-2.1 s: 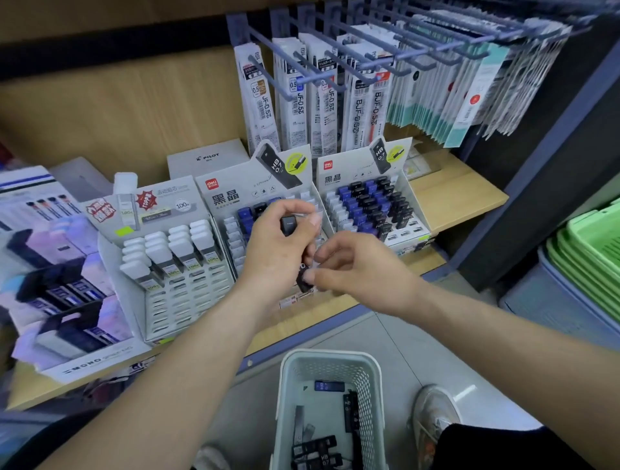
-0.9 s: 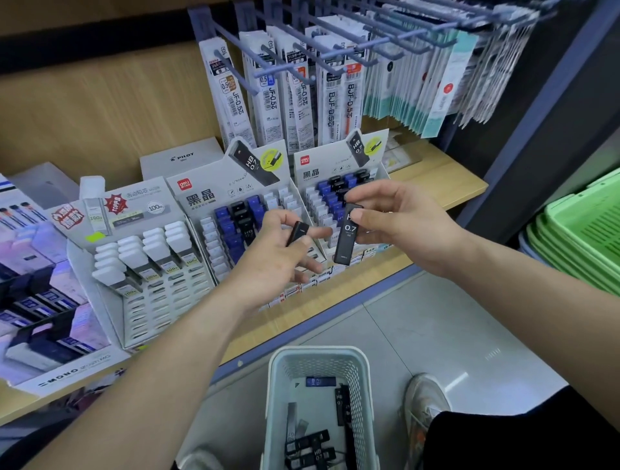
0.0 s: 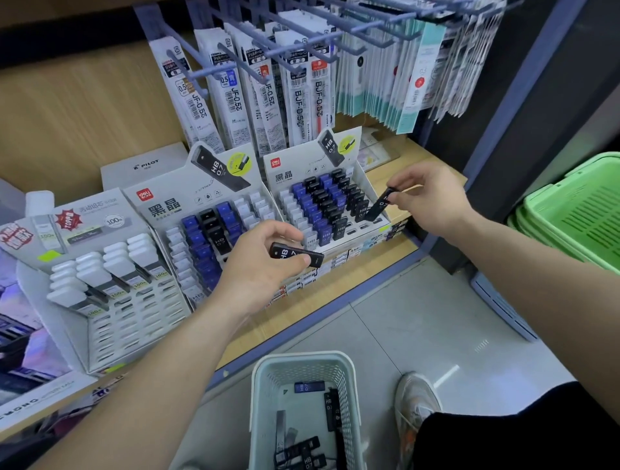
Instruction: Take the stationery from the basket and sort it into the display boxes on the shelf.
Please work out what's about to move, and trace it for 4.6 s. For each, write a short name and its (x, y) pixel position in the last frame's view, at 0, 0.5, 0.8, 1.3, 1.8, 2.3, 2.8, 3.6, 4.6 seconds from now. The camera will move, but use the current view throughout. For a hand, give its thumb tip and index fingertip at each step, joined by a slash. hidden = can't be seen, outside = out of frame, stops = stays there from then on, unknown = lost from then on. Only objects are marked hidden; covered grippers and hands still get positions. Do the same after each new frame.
black HB 0.7 lead case: (380, 204) (368, 214) stops
black HB 0.7 lead case: (295, 255) (301, 251) (306, 251) (363, 226) (384, 207) stops
pale green plastic basket: (306, 419) (306, 419) (306, 419) (306, 419) (306, 419) (306, 419) (306, 419) (302, 422) (293, 397)
left hand: (309, 258)/(303, 237) (307, 257)/(294, 232) (310, 255)/(303, 240) (327, 249)/(322, 232) (327, 262)/(323, 230) (327, 265)/(322, 228) (313, 345)/(310, 322) (263, 444)/(271, 408) (308, 439)/(307, 402)
right hand: (390, 193)/(389, 186) (379, 205)/(368, 201) (369, 205)/(360, 200) (362, 201)/(354, 197) (401, 197)/(391, 195) (385, 206)/(375, 204) (359, 295)/(361, 285) (343, 385)/(346, 365) (335, 393)/(339, 380)

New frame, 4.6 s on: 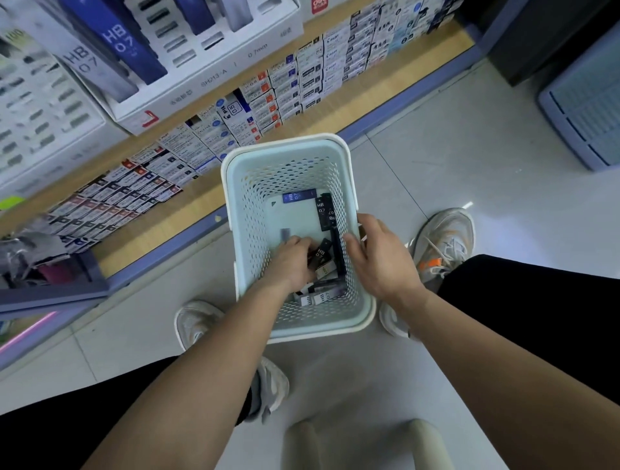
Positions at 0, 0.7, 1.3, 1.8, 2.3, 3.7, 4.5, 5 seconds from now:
clear lead case with white cap: hidden hidden (316, 240) (212, 313) hidden hidden outside hidden
clear lead case with white cap: hidden hidden (305, 234) (237, 238) (131, 170) outside outside outside
black HB 0.7 lead case: hidden hidden (286, 224) (181, 205) (28, 115) outside outside outside
left hand: (316, 277)/(313, 244) (328, 286)/(319, 257) (311, 251)/(297, 230) (264, 253)/(254, 199) (155, 188)/(151, 140) outside outside outside
right hand: (348, 232)/(353, 218) (348, 232)/(354, 222) (342, 222)/(355, 200) (268, 213)/(268, 193) (192, 98)/(193, 74) outside outside outside

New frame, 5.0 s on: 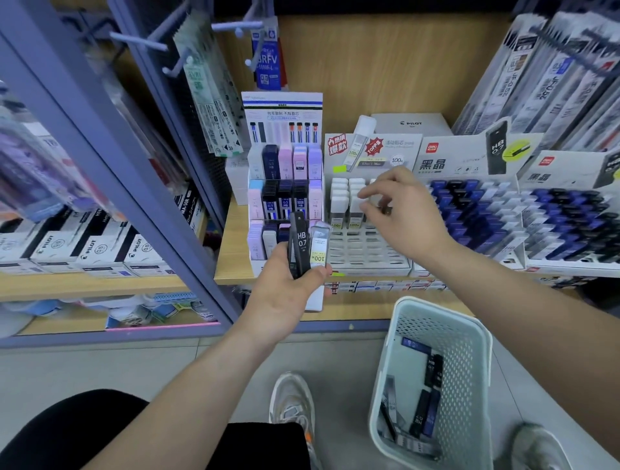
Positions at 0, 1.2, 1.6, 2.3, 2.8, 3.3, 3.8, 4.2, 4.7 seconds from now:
clear lead case with white cap: (318, 260) (379, 267) (374, 249) (388, 208) (380, 211) hidden hidden hidden (398, 207)
clear lead case with white cap: hidden (340, 238) (329, 235) (334, 252) (336, 251) (342, 251) (345, 252) (366, 250) (396, 248)
black HB 0.7 lead case: (302, 245) (324, 234) (315, 232) (321, 246) (324, 247) (329, 247) (332, 248) (360, 261) (424, 254)
black HB 0.7 lead case: (293, 252) (315, 244) (305, 241) (310, 253) (312, 253) (316, 255) (320, 255) (341, 259) (373, 248)
left hand: (327, 265)/(321, 250) (348, 255)/(341, 241) (337, 252)/(330, 243) (342, 269)/(333, 256) (343, 269)/(335, 258) (349, 270)/(340, 257) (351, 271)/(343, 259) (372, 276)/(362, 270) (412, 264)/(397, 258)
right hand: (364, 203)/(360, 197) (377, 254)/(366, 251) (393, 259)/(399, 239) (392, 200)/(393, 195) (391, 194)/(383, 192) (379, 194)/(372, 194) (364, 207)/(357, 199) (354, 238)/(360, 225) (446, 243)/(453, 227)

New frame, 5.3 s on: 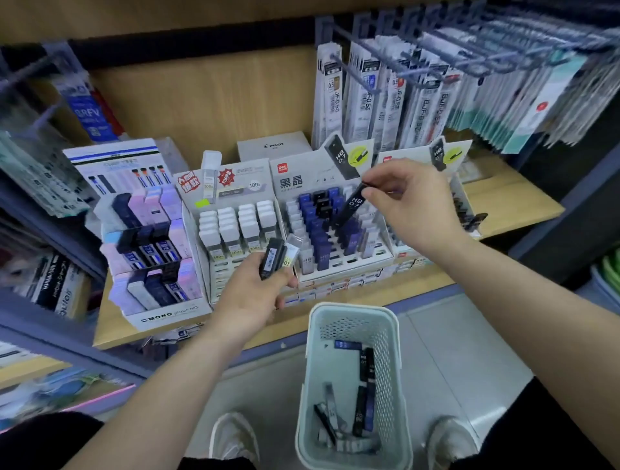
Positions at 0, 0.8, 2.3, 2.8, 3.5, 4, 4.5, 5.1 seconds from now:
clear lead case with white cap: (290, 255) (282, 263) (289, 248) (273, 231) stops
black HB 0.7 lead case: (350, 206) (329, 221) hidden hidden hidden hidden (330, 226) (330, 226)
black HB 0.7 lead case: (271, 259) (261, 267) (222, 269) (219, 285) (224, 282) (247, 278) (303, 268) (312, 275)
black HB 0.7 lead case: hidden hidden (235, 266) (227, 274) (215, 284) (217, 269) (259, 259) (274, 254)
left hand: (287, 263)/(289, 260) (279, 278)/(279, 271) (242, 273)/(243, 278) (229, 292)/(236, 289) (233, 292)/(231, 278) (244, 282)/(231, 260) (285, 265)/(275, 255) (303, 261)/(289, 250)
right hand: (367, 189)/(362, 179) (336, 213)/(327, 210) (281, 238)/(273, 214) (275, 226)/(277, 221) (252, 238)/(245, 226) (270, 263)/(264, 264) (314, 256)/(330, 284) (321, 266)/(322, 286)

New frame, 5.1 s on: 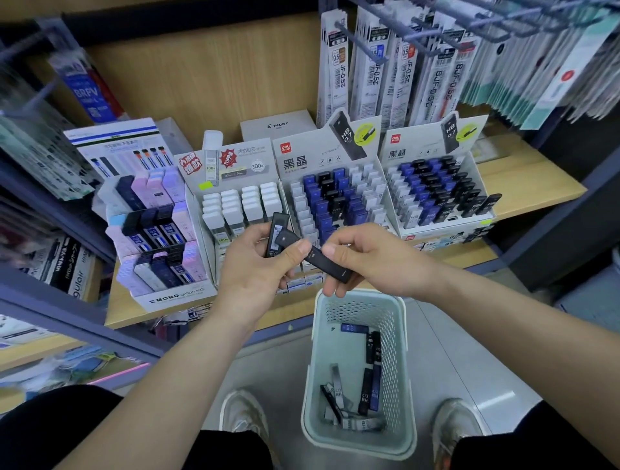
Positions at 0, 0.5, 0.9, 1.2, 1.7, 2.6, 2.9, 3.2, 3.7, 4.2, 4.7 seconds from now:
black HB 0.7 lead case: (315, 257) (315, 256) (358, 209) (348, 211) (338, 210) stops
black HB 0.7 lead case: (276, 235) (295, 247) (286, 254) (285, 260) (276, 261) (294, 260) (294, 258) (291, 253) (324, 258) (345, 216) (343, 219)
left hand: (306, 242)/(292, 232) (306, 255)/(303, 240) (283, 262)/(296, 245) (280, 268)/(293, 256) (271, 268)/(282, 253) (307, 264)/(300, 249) (298, 260)/(283, 244) (295, 257)/(291, 245) (321, 275)/(318, 259) (300, 280)/(294, 261) (296, 280)/(291, 267)
right hand: (324, 247)/(325, 268) (321, 258)/(301, 230) (361, 198)/(364, 187) (344, 211)/(341, 204) (338, 199)/(331, 195) (325, 250)/(324, 261) (318, 251)/(331, 271) (307, 248)/(303, 243) (319, 232)/(314, 226) (352, 211)/(347, 208) (348, 211)/(342, 210)

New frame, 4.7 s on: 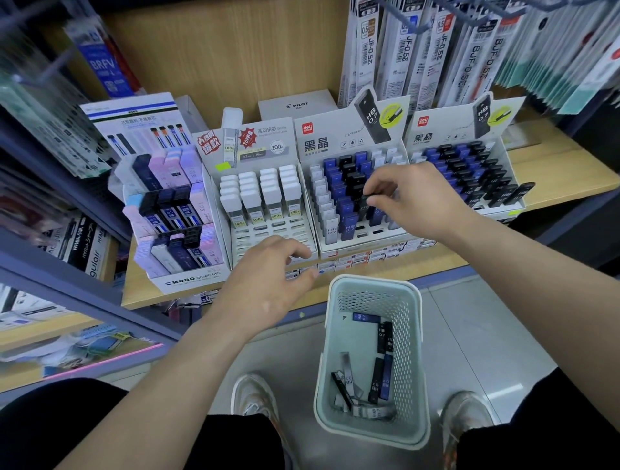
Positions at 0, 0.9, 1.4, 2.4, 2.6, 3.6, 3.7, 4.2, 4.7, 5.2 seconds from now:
bunch of blue and black lead cases: (379, 329) (379, 329) (379, 329) (387, 334) (387, 334) (371, 347) (370, 351) (379, 368) (386, 375) (382, 376)
left hand: (316, 267)/(311, 253) (346, 362)/(342, 347) (381, 344)/(372, 321) (388, 343)/(377, 329) (395, 343)/(385, 330) (373, 348)/(367, 342) (371, 354)/(365, 348) (379, 380)/(372, 363) (396, 385)/(387, 381) (393, 390)/(387, 383)
right hand: (371, 197)/(365, 195) (423, 330)/(422, 313) (418, 353)/(425, 336) (414, 356)/(423, 341) (414, 357)/(422, 340) (411, 362)/(422, 343) (409, 364)/(419, 346) (410, 366)/(420, 349) stops

